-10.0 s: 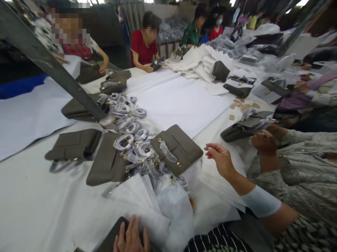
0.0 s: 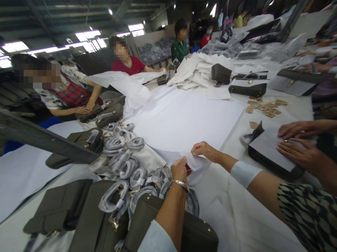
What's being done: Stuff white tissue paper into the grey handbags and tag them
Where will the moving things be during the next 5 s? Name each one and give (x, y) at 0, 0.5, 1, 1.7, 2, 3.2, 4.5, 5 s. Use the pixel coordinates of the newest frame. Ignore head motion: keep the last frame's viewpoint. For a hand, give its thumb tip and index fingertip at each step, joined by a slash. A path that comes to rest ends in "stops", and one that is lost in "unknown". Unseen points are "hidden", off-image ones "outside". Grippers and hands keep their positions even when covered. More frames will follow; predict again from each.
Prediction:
large white tissue paper sheet: (189, 125) (188, 123) (190, 123) (192, 154) (177, 243) hidden hidden hidden
left hand: (186, 156)/(187, 160) (184, 162)/(177, 163) (180, 148)/(180, 154) (139, 251)/outside unknown
right hand: (194, 154)/(193, 153) (193, 135)/(193, 135) (186, 166)/(186, 167) (201, 188)/(196, 186) outside unknown

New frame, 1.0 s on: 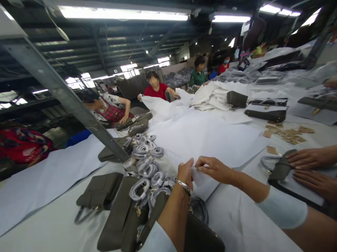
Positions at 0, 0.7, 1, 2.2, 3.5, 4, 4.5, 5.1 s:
large white tissue paper sheet: (203, 139) (202, 158) (192, 188) hidden hidden hidden hidden hidden
left hand: (195, 156)/(194, 161) (169, 204)/(162, 213) outside unknown
right hand: (198, 168)/(198, 169) (208, 185)/(205, 184) (194, 231)/(194, 222) unknown

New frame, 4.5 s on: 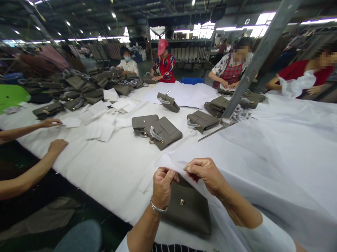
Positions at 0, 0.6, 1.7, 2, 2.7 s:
large white tissue paper sheet: (269, 161) (262, 159) (259, 157) (261, 158) (312, 177)
left hand: (175, 169)/(174, 175) (180, 169)/(180, 174) (182, 172)/(182, 175) (181, 174)/(182, 180) (184, 155)/(182, 156)
right hand: (188, 168)/(187, 173) (181, 173)/(183, 173) (183, 174)/(183, 178) (184, 173)/(184, 175) (198, 156)/(199, 145)

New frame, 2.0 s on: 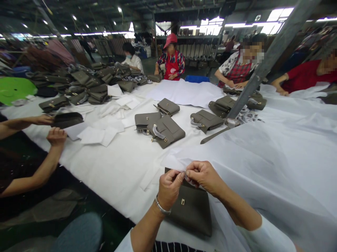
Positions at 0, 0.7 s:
large white tissue paper sheet: (271, 162) (331, 186)
left hand: (184, 173)/(185, 180) (189, 155)/(186, 156)
right hand: (187, 173)/(187, 175) (203, 156)/(205, 145)

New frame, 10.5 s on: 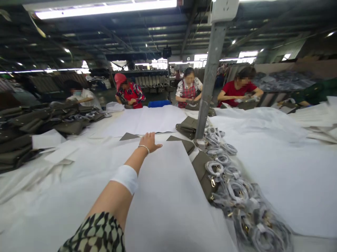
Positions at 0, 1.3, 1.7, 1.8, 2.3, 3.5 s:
large white tissue paper sheet: (153, 193) (147, 238) outside outside outside outside
left hand: (162, 145)/(154, 133) (80, 135)/(86, 137) (142, 163)/(139, 172) (150, 168)/(147, 176) outside/(231, 233) outside

